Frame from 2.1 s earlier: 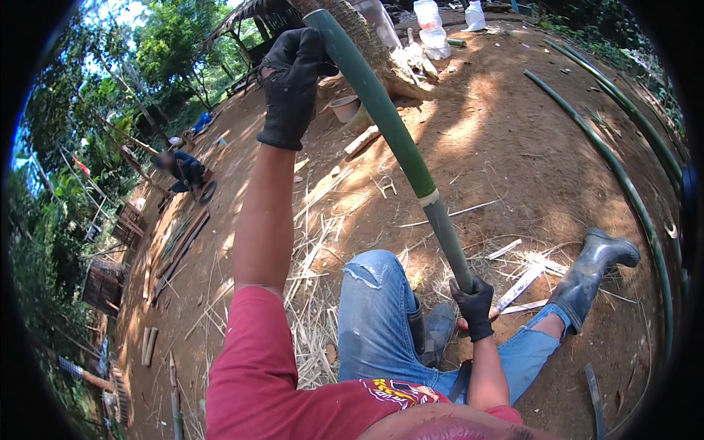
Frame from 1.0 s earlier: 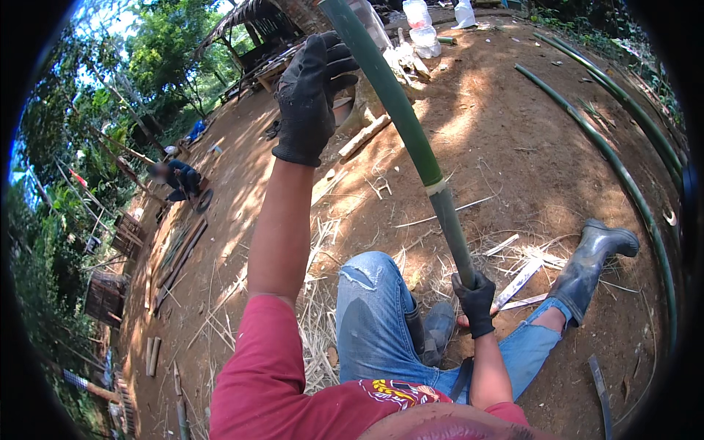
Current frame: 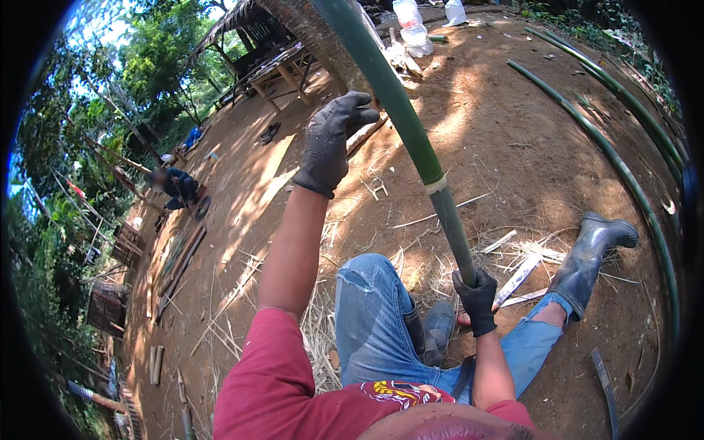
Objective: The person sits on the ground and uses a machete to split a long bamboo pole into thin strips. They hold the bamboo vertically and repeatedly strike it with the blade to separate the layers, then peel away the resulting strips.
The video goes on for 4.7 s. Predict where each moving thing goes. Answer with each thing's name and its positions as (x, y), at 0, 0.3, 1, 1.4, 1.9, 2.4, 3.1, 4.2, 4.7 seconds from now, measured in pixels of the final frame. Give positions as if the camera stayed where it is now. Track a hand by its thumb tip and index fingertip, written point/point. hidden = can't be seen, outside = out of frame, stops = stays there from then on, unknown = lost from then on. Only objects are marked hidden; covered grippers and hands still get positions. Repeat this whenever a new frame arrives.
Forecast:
split green bamboo strip: (432, 179) (427, 182) (420, 190) (394, 209) (391, 215) (394, 214) (391, 219) (399, 212) (422, 201)
left hand: (357, 106)/(356, 93) (317, 67)/(335, 53) (264, 30)/(288, 17) (294, 43)/(298, 13) (233, 40)/(230, 45) (233, 42)/(239, 23) (201, 50)/(212, 32) (269, 76)/(284, 35) (319, 65)/(337, 49)
right hand: (454, 276)/(463, 278) (454, 277)/(465, 279) (449, 281)/(460, 291) (448, 283)/(459, 285) (445, 287)/(457, 287) (445, 288)/(457, 287) (444, 290)/(457, 289) (447, 284)/(459, 287) (445, 287)/(454, 292)

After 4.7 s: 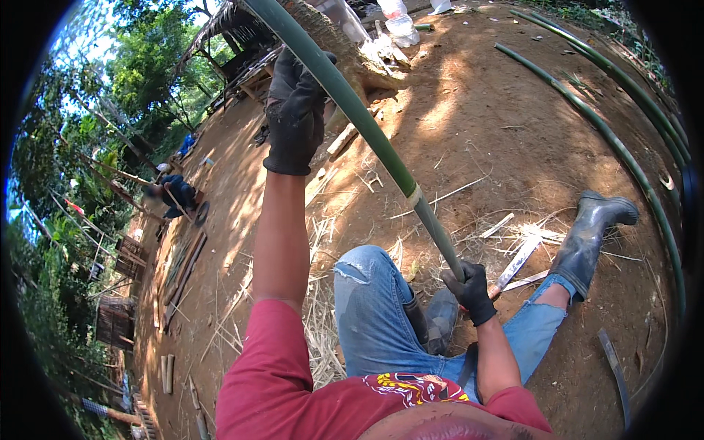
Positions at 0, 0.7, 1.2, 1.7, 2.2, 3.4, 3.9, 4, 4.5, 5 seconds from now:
split green bamboo strip: (409, 190) (415, 166) (398, 166) (320, 147) (395, 219) (413, 241) (419, 241) (417, 242) (399, 236) (407, 258)
machete with wooden handle: (513, 267) (513, 267) (506, 270) (520, 266) (505, 229) (420, 209) (505, 131) (527, 128) (499, 170) (408, 229)
left hand: (292, 64)/(311, 47) (422, 151)/(430, 138) (409, 154)/(405, 133) (340, 106)/(350, 107) (402, 224)/(412, 218) (420, 247)/(429, 244) (423, 252)/(435, 248) (419, 251)/(433, 248) (392, 237)/(410, 253) (418, 253)/(425, 260)
right hand: (442, 276)/(452, 280) (488, 273)/(512, 262) (490, 289)/(520, 281) (513, 281)/(512, 274) (491, 267)/(497, 256) (461, 223)/(461, 215) (529, 157)/(528, 148) (541, 160)/(543, 159) (499, 193)/(491, 182) (444, 262)/(445, 244)

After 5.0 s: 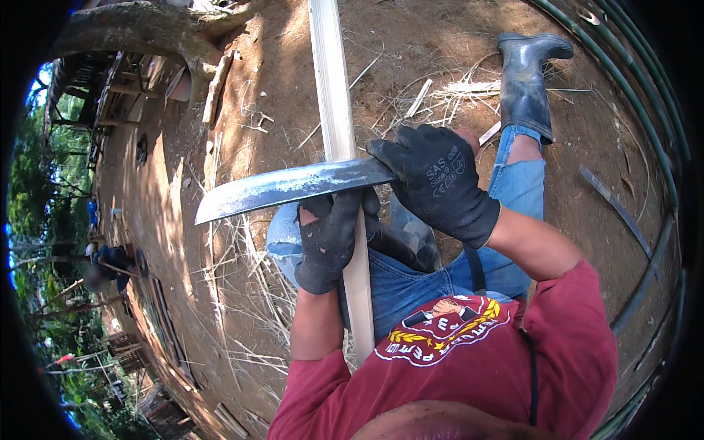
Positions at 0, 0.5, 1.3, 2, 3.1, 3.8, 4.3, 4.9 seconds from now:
split green bamboo strip: (344, 192) (338, 178) (341, 167) (299, 183) (320, 180) (330, 178) (335, 187) (349, 157)
machete with wooden handle: (324, 178) (321, 162) outside (406, 2) (311, 15) (337, 7) (322, 161) outside
left hand: (355, 179)/(367, 181) (346, 172)/(358, 171) (354, 177)/(356, 149) (292, 197)/(317, 194) (339, 210)/(346, 206) (356, 196)/(359, 179) (361, 187)/(359, 174) (381, 181)/(374, 173)
right hand: (392, 169)/(382, 147) (386, 145)/(378, 130) outside (427, 45)/(419, 33) (384, 7)/(385, 2) (402, 45)/(388, 24) (387, 134)/(372, 111) outside

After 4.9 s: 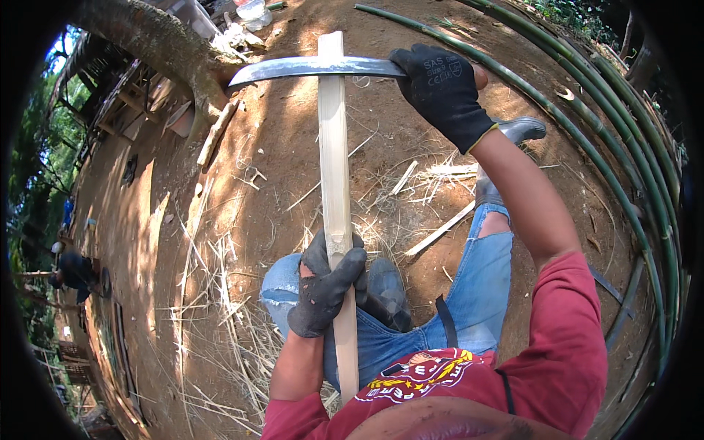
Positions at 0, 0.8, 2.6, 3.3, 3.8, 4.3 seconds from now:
split green bamboo strip: (338, 231) (304, 237) (391, 267) (390, 261) (393, 262) (372, 270)
machete with wooden handle: (347, 66) (331, 175) (425, 190) (422, 190) (426, 191) (402, 174)
left hand: (363, 251)/(357, 245) (320, 248)/(318, 235) unknown
right hand: (401, 69)/(403, 66) (357, 224)/(356, 219) (403, 209)/(399, 221) (401, 210)/(398, 222) (403, 212)/(397, 221) (389, 209)/(387, 214)

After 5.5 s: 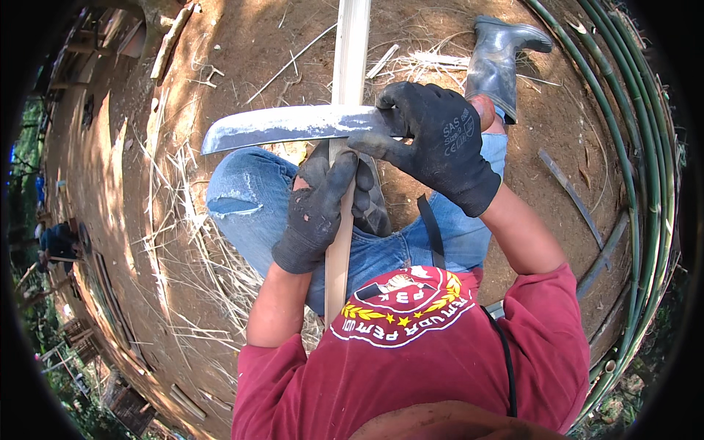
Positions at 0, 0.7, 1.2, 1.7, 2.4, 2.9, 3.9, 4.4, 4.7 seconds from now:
split green bamboo strip: (342, 148) (340, 139) (339, 139) (345, 130) (338, 148) (340, 129) (347, 123) (342, 139) (342, 136)
machete with wooden handle: (324, 122) (326, 64) outside outside (313, 141) (323, 60) (319, 143) (334, 52) outside
left hand: (352, 155)/(365, 151) (345, 150)/(361, 140) (348, 153)/(360, 141) (341, 151)/(362, 133) (330, 159)/(354, 154) (327, 151)/(354, 139) (335, 159)/(369, 154) (323, 154)/(358, 139) (325, 151)/(356, 133)
right hand: (357, 151)/(389, 111) (354, 84)/(393, 51) (370, 2)/outside outside (360, 162)/(374, 119) (365, 91)/(397, 60) (366, 161)/(382, 116) (375, 82)/(409, 51) outside

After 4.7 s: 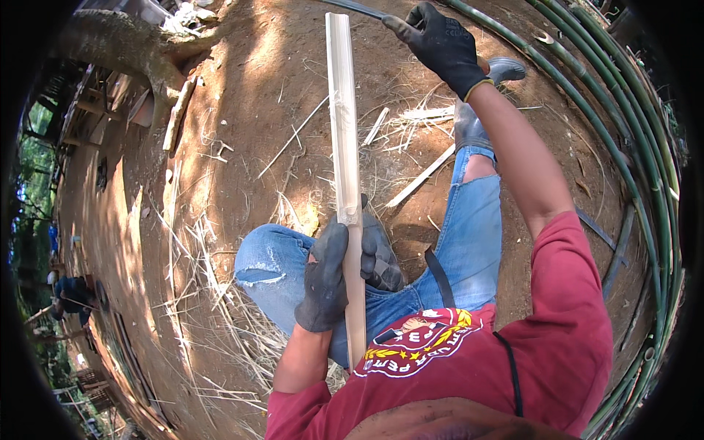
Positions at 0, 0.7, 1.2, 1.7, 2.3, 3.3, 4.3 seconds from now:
machete with wooden handle: (368, 12) (327, 57) (479, 8) (331, 225) (329, 222) (340, 194) (323, 218)
left hand: (336, 224)/(361, 204) (338, 225)/(361, 214) (333, 224)/(370, 215) (357, 247)/(355, 220) (347, 238)/(357, 227) (334, 227)/(357, 220) (348, 241)/(357, 224)
right hand: (387, 28)/(418, 25) (338, 101)/(357, 101) (466, 28)/(462, 52) (365, 242)/(376, 196) (360, 243)/(378, 200) (377, 209)/(390, 171) (363, 242)/(374, 200)

